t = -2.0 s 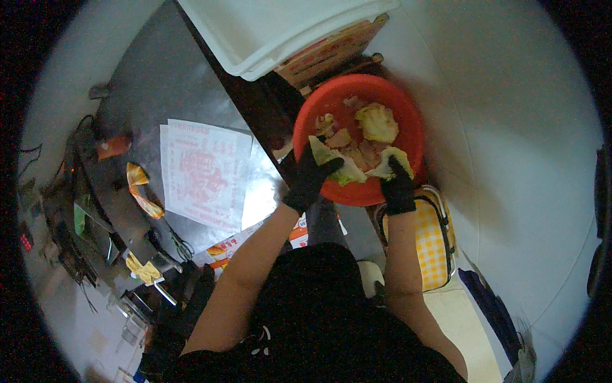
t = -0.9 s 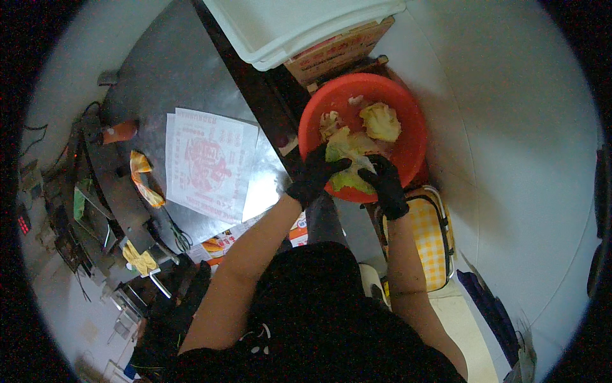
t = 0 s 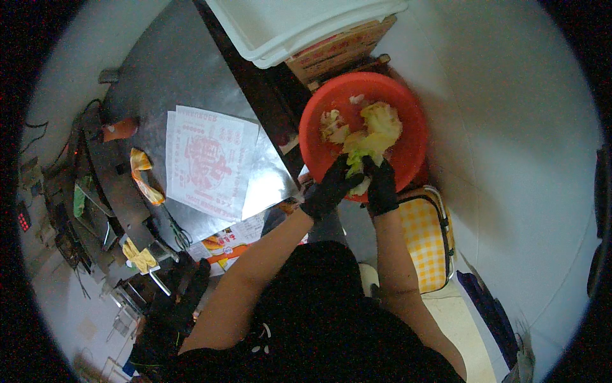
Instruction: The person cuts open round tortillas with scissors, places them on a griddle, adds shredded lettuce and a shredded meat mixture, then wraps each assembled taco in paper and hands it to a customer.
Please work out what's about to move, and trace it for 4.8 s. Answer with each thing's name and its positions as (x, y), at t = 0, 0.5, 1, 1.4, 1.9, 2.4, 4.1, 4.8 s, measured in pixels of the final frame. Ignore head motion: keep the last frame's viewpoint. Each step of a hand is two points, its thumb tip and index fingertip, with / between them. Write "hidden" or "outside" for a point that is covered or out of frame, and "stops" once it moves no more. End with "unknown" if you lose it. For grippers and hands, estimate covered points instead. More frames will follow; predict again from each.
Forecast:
green lettuce leaves: (363, 156) (361, 157) (370, 152) (381, 153) (376, 159) (367, 164) (345, 173) (145, 268)
left hand: (360, 173)/(357, 156) (357, 175)/(358, 165) (358, 171)/(359, 163) (345, 155)/(340, 147) (363, 170)/(361, 164) (352, 181)/(347, 167) (342, 179)/(349, 172) (152, 263)/(146, 254)
right hand: (365, 160)/(364, 151) (362, 161)/(361, 152) (366, 157)/(370, 151) (375, 159)/(380, 151) (377, 173)/(379, 156) (372, 161)/(377, 153) (354, 173)/(357, 166) (157, 266)/(149, 259)

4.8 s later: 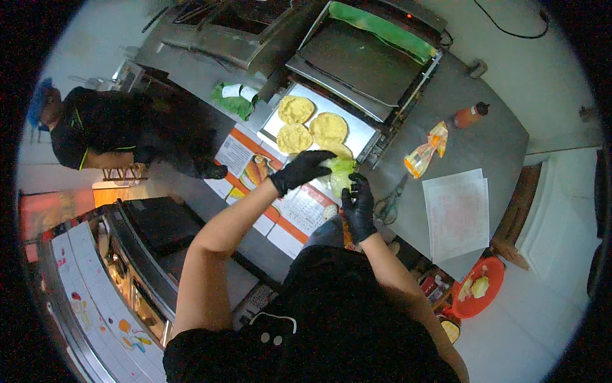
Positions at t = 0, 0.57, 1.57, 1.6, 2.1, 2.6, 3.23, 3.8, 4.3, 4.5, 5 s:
green lettuce leaves: (340, 174) (338, 157) (331, 157) (330, 157) (330, 158) (325, 161) stops
pale green lettuce leaves: hidden hidden hidden hidden hidden (478, 291) (453, 285) (465, 295) (468, 286) stops
left hand: (332, 174)/(336, 158) (330, 155)/(343, 139) (317, 166)/(316, 156) (316, 167)/(316, 157) (315, 166)/(310, 153) (412, 239)/(418, 231) (460, 294)/(466, 292) (463, 290)/(466, 281) (466, 286)/(463, 281) (464, 283)/(462, 279) (459, 295)/(464, 293)
right hand: (348, 192)/(351, 176) (333, 180)/(339, 165) (341, 166)/(339, 148) (340, 168)/(339, 149) (330, 190)/(337, 165) (460, 293)/(465, 290) (460, 286)/(458, 286) (461, 298)/(462, 295) (461, 278)/(468, 274) (456, 270)/(462, 265) (473, 310)/(475, 307)

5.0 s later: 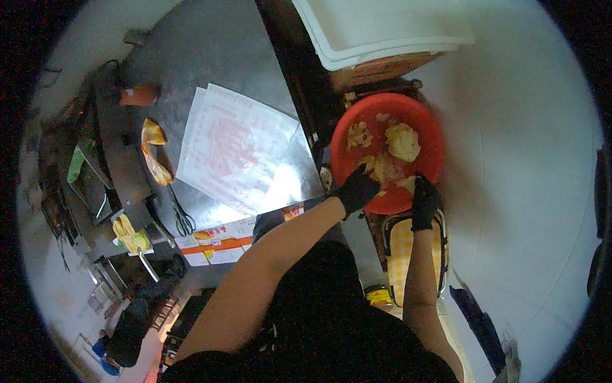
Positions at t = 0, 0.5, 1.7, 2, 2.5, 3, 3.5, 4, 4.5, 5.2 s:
pale green lettuce leaves: (370, 168) (363, 188) (129, 282) (132, 279) (136, 273) (142, 253) (135, 239) stops
left hand: (375, 187)/(380, 177) (345, 181)/(359, 171) (126, 279)/(131, 269) (131, 277)/(132, 268) (133, 272)/(134, 265) (140, 258)/(136, 252) (132, 235)/(125, 228) (129, 245)/(124, 242) (136, 242)/(134, 238) (137, 237)/(136, 234)
right hand: (421, 182)/(423, 175) (374, 190)/(376, 178) (129, 280)/(120, 274) (130, 273)/(125, 266) (134, 267)/(135, 261) (147, 248)/(151, 242) (143, 239)/(145, 235) (150, 245)/(153, 235) (150, 249)/(150, 245) (141, 241)/(135, 234)

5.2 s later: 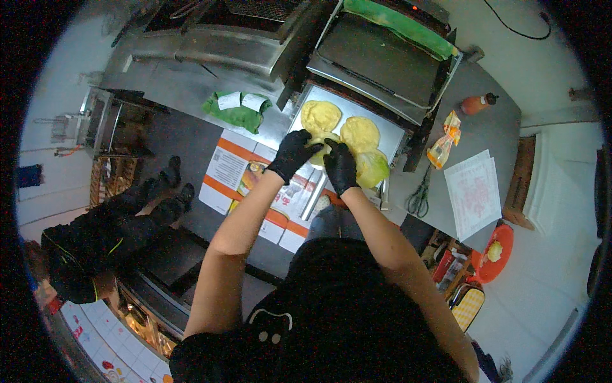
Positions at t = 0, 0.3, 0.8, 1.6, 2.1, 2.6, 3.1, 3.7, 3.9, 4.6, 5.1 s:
left hand: (318, 146)/(310, 140) (321, 147)/(318, 137) (310, 150)/(313, 137) (328, 149)/(328, 133) (329, 146)/(328, 141) (330, 143)/(330, 141) (330, 144)/(327, 143) (307, 137)/(308, 125) (323, 169)/(329, 160) (362, 244)/(367, 243) (335, 230)/(341, 232)
right hand: (328, 157)/(328, 143) (331, 155)/(328, 144) (341, 144)/(338, 131) (339, 146)/(336, 136) (336, 144)/(336, 142) (339, 139)/(335, 137) (339, 134)/(336, 131) (413, 235)/(413, 227) (405, 276)/(408, 273) (389, 372)/(387, 371) (433, 150)/(451, 147)

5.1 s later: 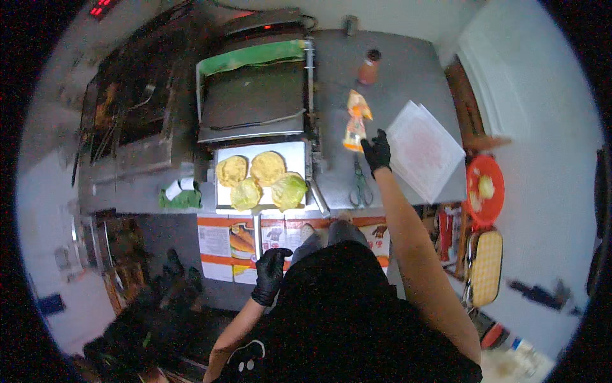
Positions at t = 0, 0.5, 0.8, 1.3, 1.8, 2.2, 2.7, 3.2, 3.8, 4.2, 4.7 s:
orange and clear sauce pouch: (357, 121) (365, 115) (328, 181) (302, 193) (317, 189) (287, 185) (299, 184) (247, 189) (238, 190) (247, 182) (242, 188)
left hand: (281, 253)/(288, 253) (314, 229)/(312, 218) (337, 175)/(337, 168) (299, 188)/(311, 183) (328, 188)/(335, 181) (302, 184)/(305, 173) (309, 175)/(320, 169) (255, 186)/(259, 175) (249, 187)/(254, 176) (261, 177)/(265, 170) (260, 188)/(259, 177)
right hand: (360, 142)/(378, 131) (370, 109)/(369, 107) (345, 193)/(342, 179) (317, 210)/(309, 199) (326, 206)/(323, 197) (298, 204)/(295, 197) (311, 200)/(311, 194) (260, 207)/(258, 202) (251, 207)/(248, 201) (258, 198)/(255, 194) (249, 207)/(249, 202)

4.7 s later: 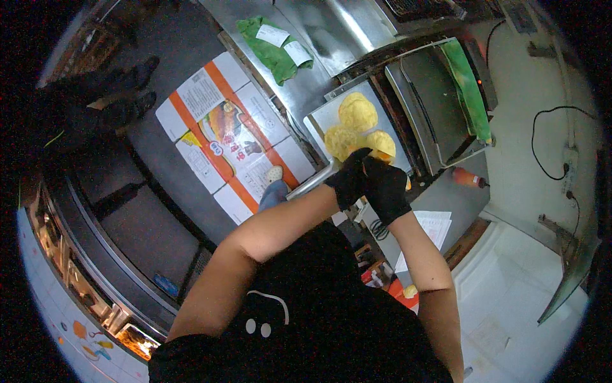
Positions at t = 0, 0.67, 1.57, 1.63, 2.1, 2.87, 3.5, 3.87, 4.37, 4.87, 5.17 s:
orange and clear sauce pouch: (382, 159) (401, 215) (423, 219) (422, 208) (427, 191) stops
left hand: (382, 169)/(385, 157) (336, 227)/(342, 223) (304, 237)/(307, 233) (295, 233)/(300, 230) (244, 235)/(245, 226) (221, 155)/(220, 177) (270, 172)/(274, 167) (276, 169)/(279, 163) (271, 171)/(275, 157) (281, 181)/(283, 171) (285, 185)/(288, 175)
right hand: (362, 171)/(362, 166) (396, 222)/(404, 215) (430, 217)/(432, 211) (431, 209)/(433, 201) (430, 192)/(435, 192) (384, 230)/(382, 233) (379, 228)/(384, 226) (399, 241)/(409, 239) (401, 260)/(408, 262) (388, 263)/(387, 262) (377, 261)/(383, 261)

